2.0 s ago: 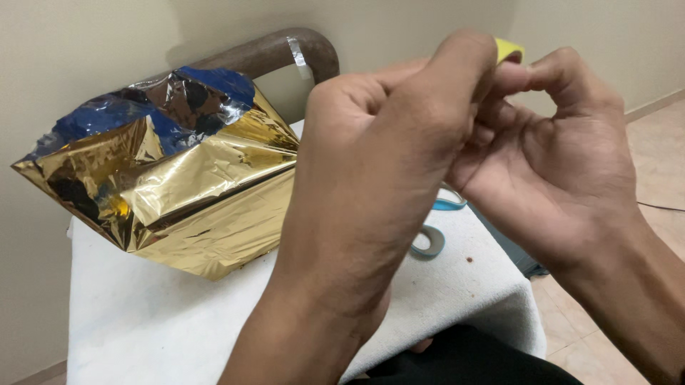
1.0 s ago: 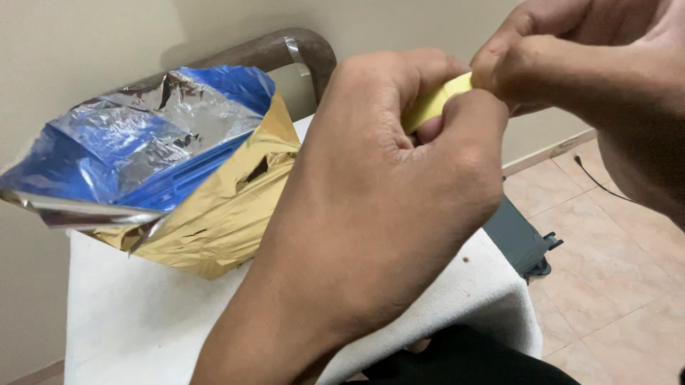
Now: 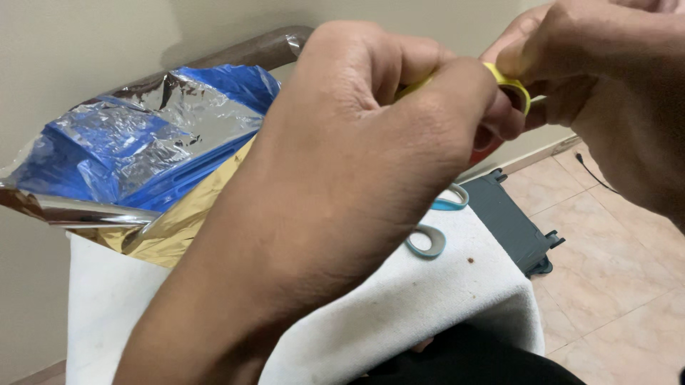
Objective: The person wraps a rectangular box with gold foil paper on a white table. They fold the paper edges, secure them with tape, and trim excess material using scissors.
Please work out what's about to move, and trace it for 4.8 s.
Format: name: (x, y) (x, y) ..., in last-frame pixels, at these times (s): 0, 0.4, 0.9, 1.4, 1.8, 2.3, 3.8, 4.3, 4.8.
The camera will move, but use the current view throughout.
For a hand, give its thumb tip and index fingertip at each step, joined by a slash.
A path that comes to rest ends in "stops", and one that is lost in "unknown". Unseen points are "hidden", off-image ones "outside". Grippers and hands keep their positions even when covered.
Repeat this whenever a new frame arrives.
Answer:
yellow tape roll: (490, 98) (489, 103) (469, 102) (459, 106) (457, 113) (449, 137) (467, 97) (417, 57) (358, 73)
left hand: (482, 81)/(505, 146) (480, 70)/(524, 131) (475, 87)/(514, 129) (418, 75)/(439, 100) (448, 92)/(431, 76) (435, 145)/(419, 114) (449, 97)/(433, 67) (418, 57)/(392, 20) (344, 67)/(335, 56)
right hand: (510, 70)/(497, 108) (508, 74)/(505, 95) (512, 79)/(502, 107) (536, 64)/(473, 65) (484, 104)/(459, 82) (463, 146)/(442, 111) (482, 95)/(449, 71) (438, 65)/(409, 34) (393, 93)/(368, 59)

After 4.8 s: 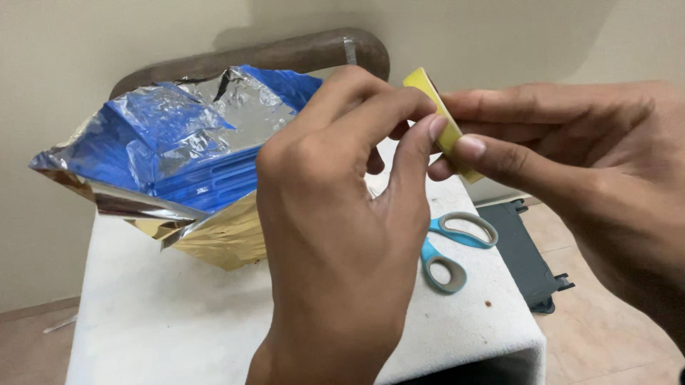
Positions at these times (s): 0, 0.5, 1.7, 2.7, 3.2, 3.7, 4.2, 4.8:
yellow tape roll: (441, 123) (438, 137) (421, 152) (470, 134) (474, 147) (456, 128) (461, 134) (488, 151)
left hand: (438, 122)/(429, 109) (428, 165)/(400, 119) (422, 151)/(412, 129) (472, 133)/(464, 100) (480, 143)/(467, 132) (448, 111)/(483, 148) (446, 112)/(485, 135) (496, 146)/(494, 104)
right hand: (469, 147)/(444, 104) (466, 159)/(442, 117) (442, 173)/(424, 117) (481, 157)/(470, 101) (493, 167)/(475, 117) (478, 166)/(468, 116) (478, 182)/(482, 120) (507, 174)/(498, 126)

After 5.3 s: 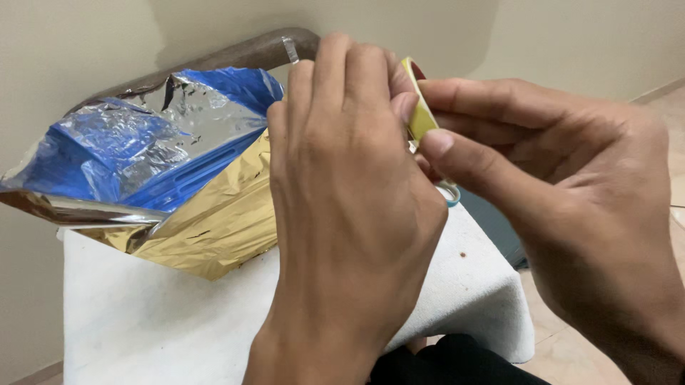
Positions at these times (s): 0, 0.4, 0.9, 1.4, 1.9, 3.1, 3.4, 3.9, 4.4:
yellow tape roll: (420, 113) (421, 122) (421, 162) (391, 167) (354, 128) (364, 145) (372, 148) (367, 144) (364, 134)
blue-handled scissors: (449, 197) (449, 197) (449, 197) (449, 197) (409, 201) (483, 126) (447, 115) (436, 118) (464, 112)
strip of clear tape: hidden hidden hidden hidden (353, 58) (356, 76) (364, 82) (366, 81) hidden
left hand: (409, 104)/(407, 103) (385, 71)/(385, 72) (372, 48)/(363, 59) (357, 36)/(345, 51) (336, 21)/(330, 35) (347, 34)/(349, 43) (353, 51)/(355, 57) (350, 58)/(356, 62) outside
right hand: (438, 143)/(422, 90) (432, 142)/(416, 128) (428, 166)/(402, 182) (426, 179)/(410, 175) (432, 235)/(426, 198) (472, 192)/(506, 143) (448, 169)/(479, 121) (452, 154)/(468, 127) (454, 149)/(472, 155)

